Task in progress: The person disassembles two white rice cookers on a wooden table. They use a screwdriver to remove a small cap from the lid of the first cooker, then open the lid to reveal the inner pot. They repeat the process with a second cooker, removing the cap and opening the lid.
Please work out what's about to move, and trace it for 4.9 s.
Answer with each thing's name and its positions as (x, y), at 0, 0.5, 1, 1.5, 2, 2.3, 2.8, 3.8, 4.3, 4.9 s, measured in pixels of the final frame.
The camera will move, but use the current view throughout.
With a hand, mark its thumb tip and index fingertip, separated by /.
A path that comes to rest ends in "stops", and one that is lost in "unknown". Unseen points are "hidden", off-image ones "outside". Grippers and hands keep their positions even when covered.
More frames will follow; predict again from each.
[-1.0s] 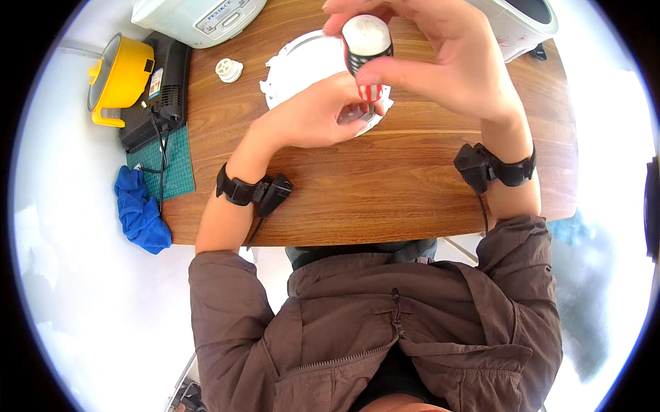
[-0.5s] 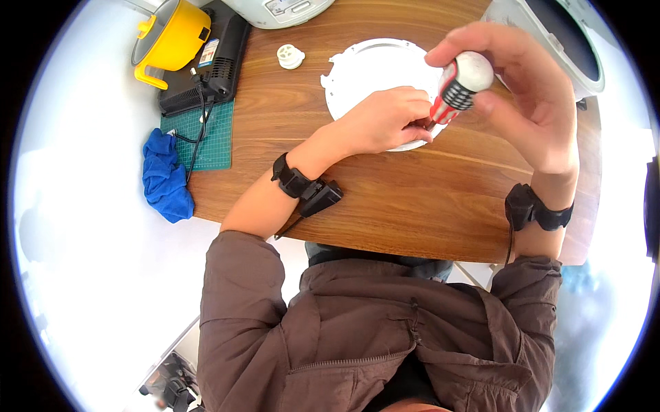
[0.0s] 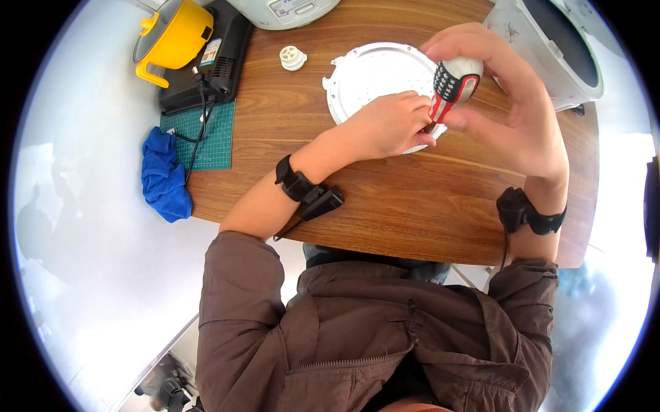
screwdriver with stars-and-stripes handle: (449, 91) (508, 54) (485, 51) (479, 55) (481, 58) (485, 59) (478, 54) (478, 51) (475, 52) (487, 51)
left hand: (430, 142)/(420, 127) (432, 134)/(423, 127) (426, 118)/(420, 111) (428, 121)/(428, 113) (427, 122)/(428, 116) (428, 122)/(428, 117) (427, 121)/(427, 117) (426, 120)/(427, 117) (421, 118)/(425, 112) (431, 89)/(429, 77)
right hand: (455, 107)/(434, 48) (522, 53)/outside (495, 45)/(487, 0) (488, 59)/(473, 13) (480, 54)/(480, 13) (482, 46)/(485, 5) (480, 51)/(480, 6) (476, 25)/outside (467, 28)/outside (481, 31)/(483, 6)

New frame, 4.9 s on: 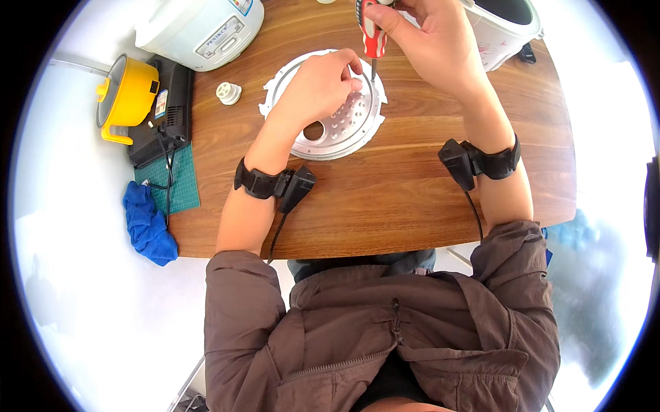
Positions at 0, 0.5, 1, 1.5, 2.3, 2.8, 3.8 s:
screwdriver with stars-and-stripes handle: (373, 31) (376, 33) (380, 28) (383, 29) (377, 29) (384, 20) (343, 4)
left hand: (359, 85)/(356, 74) (372, 82)/(365, 75) (376, 83)/(366, 79) (377, 81)/(367, 78) (376, 84)/(367, 80) (374, 78)/(367, 78) (253, 106)/(250, 100)
right hand: (358, 14)/outside (364, 17)/outside (376, 14)/outside (381, 18)/outside (387, 11)/outside outside outside

